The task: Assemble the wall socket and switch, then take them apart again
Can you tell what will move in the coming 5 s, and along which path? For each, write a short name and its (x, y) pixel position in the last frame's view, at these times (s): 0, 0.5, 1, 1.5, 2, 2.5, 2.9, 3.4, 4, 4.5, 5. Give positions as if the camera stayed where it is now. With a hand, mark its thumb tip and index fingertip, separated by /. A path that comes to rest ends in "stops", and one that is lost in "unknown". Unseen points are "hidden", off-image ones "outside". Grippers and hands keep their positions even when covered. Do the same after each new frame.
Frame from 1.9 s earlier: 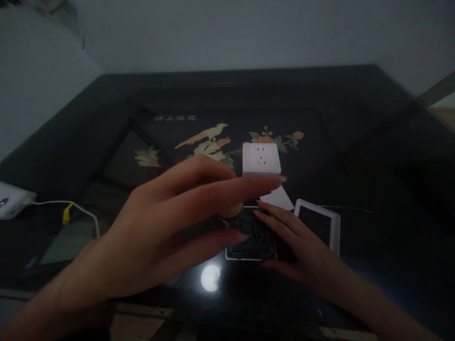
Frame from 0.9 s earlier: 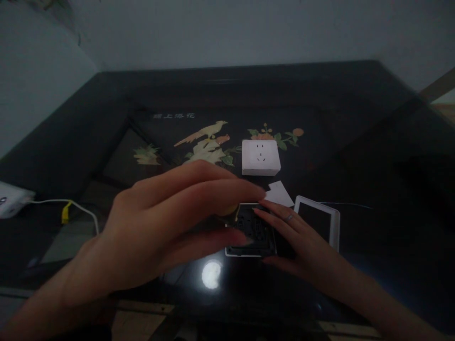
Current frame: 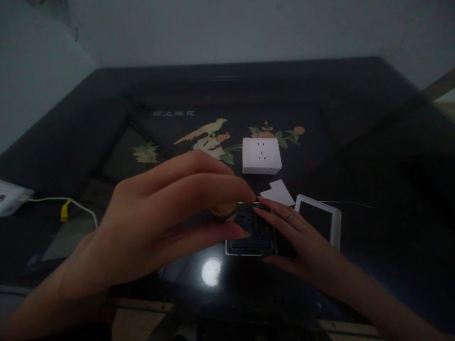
yellow and black screwdriver: (224, 209) (229, 219) (228, 211) (219, 201) (223, 205) (218, 209) (217, 198) (218, 198) (217, 208) (224, 217) (221, 220)
left hand: (241, 224)/(255, 196) (245, 233)/(262, 201) (238, 223)/(253, 199) (237, 228)/(258, 177) (237, 228)/(264, 187) (228, 230)/(266, 168) (239, 227)/(254, 185) (231, 217)/(257, 185) (225, 225)/(258, 197) (223, 227)/(267, 197) (235, 229)/(248, 209)

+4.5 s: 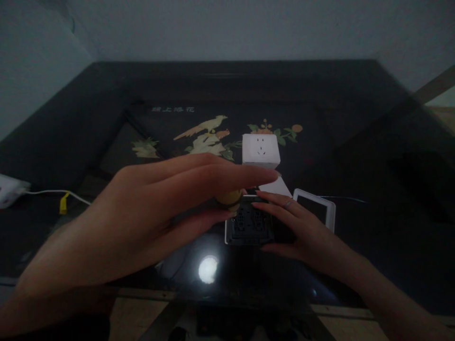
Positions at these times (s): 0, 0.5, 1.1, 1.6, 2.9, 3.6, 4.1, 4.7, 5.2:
yellow and black screwdriver: (229, 198) (226, 202) (226, 192) (227, 194) (203, 149) (226, 180) stops
dark gray switch module: (250, 222) (250, 222) (250, 222) (250, 222) (250, 222) (248, 223) (253, 226) (251, 208) (248, 211)
left hand: (227, 208)/(270, 178) (238, 210)/(251, 191) (232, 213)/(258, 175) (233, 213)/(257, 179) (207, 168)/(214, 113) (235, 180)/(239, 167) (235, 174)/(239, 158) (259, 217)/(255, 203) (257, 217)/(253, 200)
right hand: (264, 239)/(254, 206) (261, 241)/(247, 208) (262, 241)/(249, 216) (252, 249)/(236, 213) (247, 249)/(238, 224) (248, 246)/(238, 226) (256, 249)/(246, 231) (246, 249)/(246, 214) (274, 218)/(274, 211)

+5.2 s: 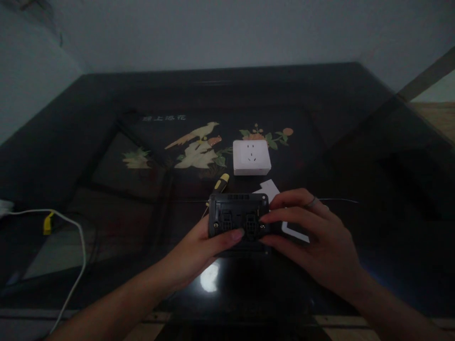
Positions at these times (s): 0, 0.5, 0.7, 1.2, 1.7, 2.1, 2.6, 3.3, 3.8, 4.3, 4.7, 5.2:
dark gray switch module: (239, 222) (241, 228) (241, 226) (249, 245) (251, 233) (249, 230) (250, 242) (253, 259) (230, 197) (201, 181) (191, 183) (193, 185)
white square switch frame: (302, 221) (302, 221) (302, 221) (302, 221) (302, 221) (302, 221) (302, 221) (302, 221) (305, 220) (305, 208) (300, 204) (297, 203)
small metal screw: (262, 227) (264, 236) (265, 237) hidden hidden hidden hidden hidden hidden hidden hidden hidden
small metal screw: (216, 225) (215, 233) (218, 227) (227, 226) (240, 221) (240, 220) (247, 240) (314, 198) hidden hidden hidden hidden
left hand: (246, 231)/(244, 210) (246, 259)/(251, 205) (246, 250)/(248, 211) (252, 255)/(248, 205) (243, 224)/(242, 208) (243, 223)/(240, 211) (251, 244)/(252, 231) (247, 229)/(244, 228) (212, 184)/(215, 180) (197, 180)/(196, 166) (192, 182)/(187, 168) (193, 184)/(188, 169)
right hand: (264, 230)/(263, 223) (272, 235)/(266, 238) (273, 237)/(267, 236) (274, 204)/(264, 209) (270, 225)/(282, 242) (270, 224)/(277, 240) (263, 243)/(251, 248) (323, 191)/(321, 201) (292, 207)/(292, 211) (288, 195)/(288, 197) (282, 193)/(281, 195) (280, 195)/(280, 196)

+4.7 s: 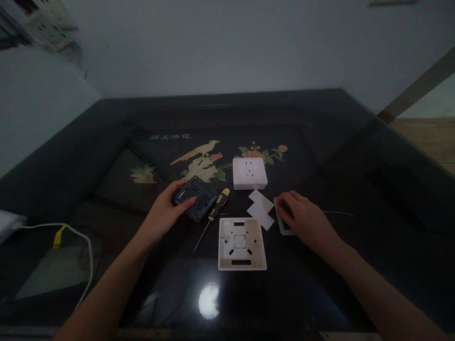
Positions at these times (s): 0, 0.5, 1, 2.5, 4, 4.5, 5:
dark gray switch module: (195, 198) (196, 199) (193, 198) (218, 220) (223, 252) stops
white switch rocker: (262, 200) (262, 200) (259, 201) (277, 215) (244, 248) (244, 250) (245, 253)
left hand: (196, 196)/(191, 183) (197, 198)/(191, 184) (196, 197)/(188, 183) (223, 252)/(217, 191) (238, 304)/(225, 206) (236, 306)/(226, 208) (241, 306)/(229, 209)
right hand: (279, 206)/(278, 208) (277, 208)/(278, 209) (272, 209)/(262, 197) (275, 210)/(272, 196) (241, 269)/(238, 217) (239, 277)/(237, 221) (243, 278)/(240, 224)

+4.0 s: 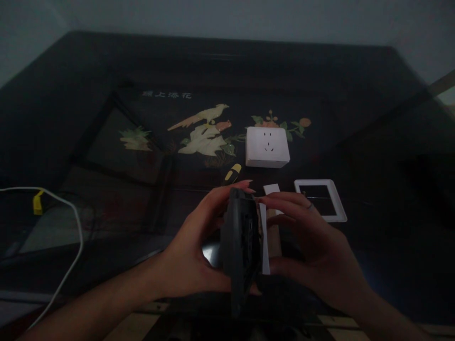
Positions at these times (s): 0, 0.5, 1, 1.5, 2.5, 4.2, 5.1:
dark gray switch module: (242, 246) (244, 250) (243, 248) (242, 250) (250, 254) (261, 279) (256, 238)
white switch rocker: (264, 239) (264, 241) (264, 243) (265, 243) (276, 255) (286, 289) (270, 248)
left hand: (257, 305)/(249, 187) (254, 306)/(251, 190) (261, 307)/(252, 191) (261, 307)/(258, 196) (256, 301)/(270, 206) (258, 282)/(284, 255) (265, 266)/(258, 213)
right hand: (262, 264)/(264, 202) (259, 274)/(262, 208) (263, 274)/(266, 211) (263, 276)/(271, 212) (263, 270)/(275, 189) (274, 277)/(263, 262) (268, 242)/(267, 229)

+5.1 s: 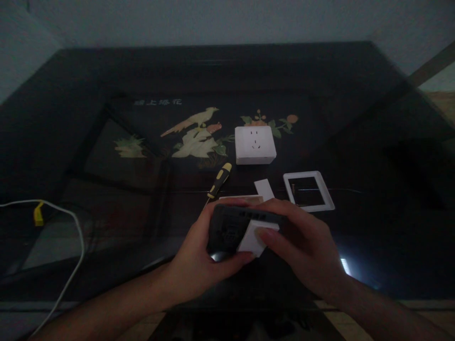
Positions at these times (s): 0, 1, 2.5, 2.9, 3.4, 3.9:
dark gray switch module: (243, 228) (326, 177) (296, 200) (297, 203) (292, 204) (295, 207)
white switch rocker: (258, 238) (340, 180) (303, 209) (303, 213) (299, 218) (302, 222)
white switch rocker: (264, 189) (271, 194) (282, 220) (284, 214) (281, 211) (282, 209)
left hand: (255, 255)/(244, 206) (272, 204)/(263, 182) (277, 244)/(282, 188) (270, 227)/(280, 191) (268, 220)/(278, 201) (274, 229)/(293, 197)
right hand: (253, 231)/(250, 217) (339, 167)/(339, 159) (298, 218)/(298, 188) (294, 225)/(299, 188) (293, 230)/(291, 193) (294, 234)/(289, 194)

